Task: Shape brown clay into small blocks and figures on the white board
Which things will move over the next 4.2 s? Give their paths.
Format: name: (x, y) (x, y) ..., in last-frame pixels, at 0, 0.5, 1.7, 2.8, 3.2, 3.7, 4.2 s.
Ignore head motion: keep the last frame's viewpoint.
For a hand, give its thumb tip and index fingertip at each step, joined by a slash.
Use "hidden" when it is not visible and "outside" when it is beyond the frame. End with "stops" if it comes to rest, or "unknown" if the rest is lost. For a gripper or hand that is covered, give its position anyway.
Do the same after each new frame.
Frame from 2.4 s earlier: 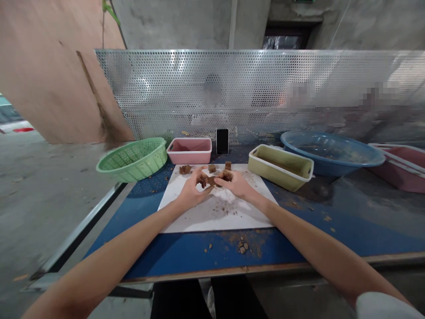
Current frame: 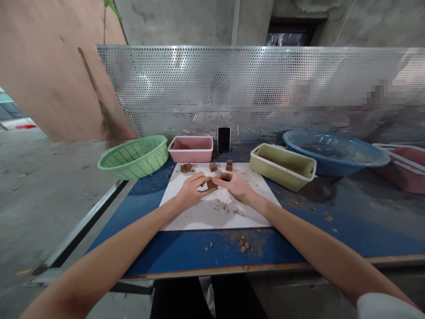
small brown clay figure: (211, 184) (213, 182) (221, 179) (220, 175) (220, 178) (220, 187) (220, 189)
left hand: (216, 188)/(213, 181) (217, 190)/(216, 175) (207, 178)/(212, 174) (224, 184)/(221, 168) (223, 185)/(222, 171) (225, 197)/(224, 183) (226, 201)/(222, 188)
right hand: (212, 180)/(212, 183) (215, 179)/(217, 182) (224, 172)/(224, 174) (224, 172)/(222, 174) (223, 179)/(223, 178) (226, 194)/(227, 193) (225, 198)/(228, 196)

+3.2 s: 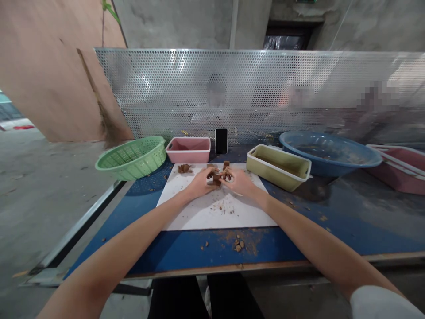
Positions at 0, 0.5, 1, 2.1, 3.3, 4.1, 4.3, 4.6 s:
small brown clay figure: (217, 179) (217, 187) stops
left hand: (220, 186)/(219, 172) (222, 198)/(221, 184) (223, 201)/(219, 189) (221, 200)/(219, 187) (222, 200)/(219, 185) (214, 183)/(216, 182) stops
right hand: (220, 179)/(220, 179) (223, 195)/(223, 193) (222, 199)/(225, 196) (222, 199)/(225, 197) (230, 187)/(230, 185) (231, 188)/(233, 188) (231, 188)/(233, 189) (229, 188)/(230, 190)

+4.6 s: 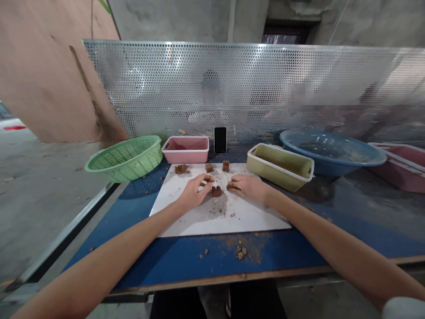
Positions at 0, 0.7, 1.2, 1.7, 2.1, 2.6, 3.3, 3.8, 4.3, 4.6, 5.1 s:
left hand: (211, 183)/(214, 182) (210, 183)/(214, 181) (210, 183)/(213, 182) (223, 199)/(222, 185) (222, 195)/(218, 186) (222, 194)/(217, 186) (221, 190)/(222, 189) (223, 192)/(224, 190) (221, 192)/(223, 190) (221, 191)/(217, 184) (223, 196)/(219, 186)
right hand: (229, 189)/(229, 192) (227, 188)/(229, 191) (227, 185)/(227, 188) (218, 191)/(221, 196) (220, 190)/(220, 194) (220, 186)/(225, 194) (224, 194)/(223, 185) (224, 192)/(221, 189) (227, 191)/(224, 184) (225, 187)/(228, 189) (227, 184)/(229, 187)

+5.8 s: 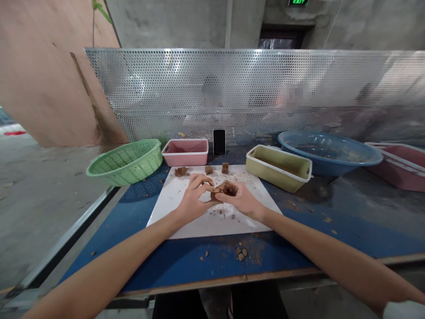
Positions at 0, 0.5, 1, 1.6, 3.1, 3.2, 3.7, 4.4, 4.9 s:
left hand: (223, 199)/(217, 193) (223, 199)/(215, 192) (221, 195)/(211, 191) (224, 206)/(222, 190) (217, 193)/(218, 183) (216, 191)/(218, 182) (219, 194)/(217, 184) (218, 197)/(219, 186) (218, 197)/(219, 187)
right hand: (215, 195)/(216, 195) (217, 192)/(217, 193) (218, 190)/(219, 191) (220, 192)/(224, 197) (222, 191)/(221, 189) (222, 189)/(221, 189) (218, 189)/(219, 192) stops

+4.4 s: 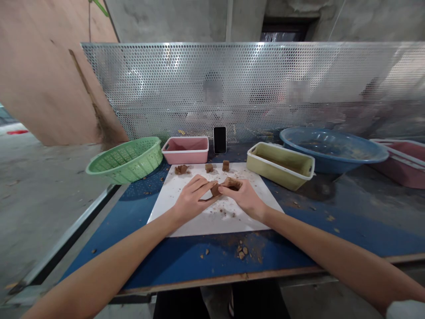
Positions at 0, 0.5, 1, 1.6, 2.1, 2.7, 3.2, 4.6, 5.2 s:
left hand: (218, 195)/(219, 184) (218, 195)/(219, 185) (219, 196)/(221, 186) (218, 193)/(220, 185) (220, 194)/(221, 184) (219, 193)/(218, 184) (221, 197)/(219, 183) (210, 186)/(215, 182) (209, 186)/(215, 184)
right hand: (217, 189)/(221, 193) (217, 188)/(218, 193) (217, 191)/(220, 196) (214, 193)/(216, 197) (213, 191)/(215, 195) (215, 193)/(222, 198) (217, 187)/(220, 195) (229, 187)/(229, 190) (229, 187)/(228, 190)

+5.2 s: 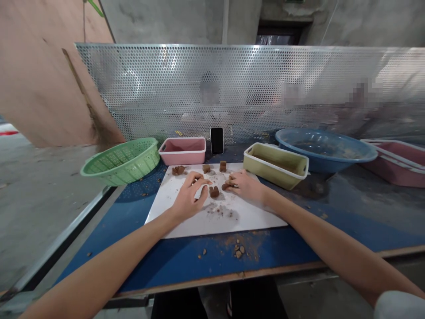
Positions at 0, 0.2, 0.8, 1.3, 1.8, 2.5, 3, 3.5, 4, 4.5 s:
left hand: (206, 186)/(212, 184) (206, 186)/(212, 184) (202, 183)/(209, 182) (203, 183)/(210, 183) (203, 184)/(210, 184) (203, 184)/(210, 184) (205, 186)/(211, 184) (213, 193)/(215, 189) (217, 201)/(214, 191) (219, 200)/(215, 193)
right hand: (226, 187)/(226, 190) (227, 186)/(226, 189) (226, 186)/(228, 187) (225, 188)/(226, 187) (225, 187)/(225, 188) (227, 187)/(225, 190) (226, 182)/(225, 180) (218, 198)/(223, 199) (217, 197)/(221, 197) (217, 199)/(219, 195)

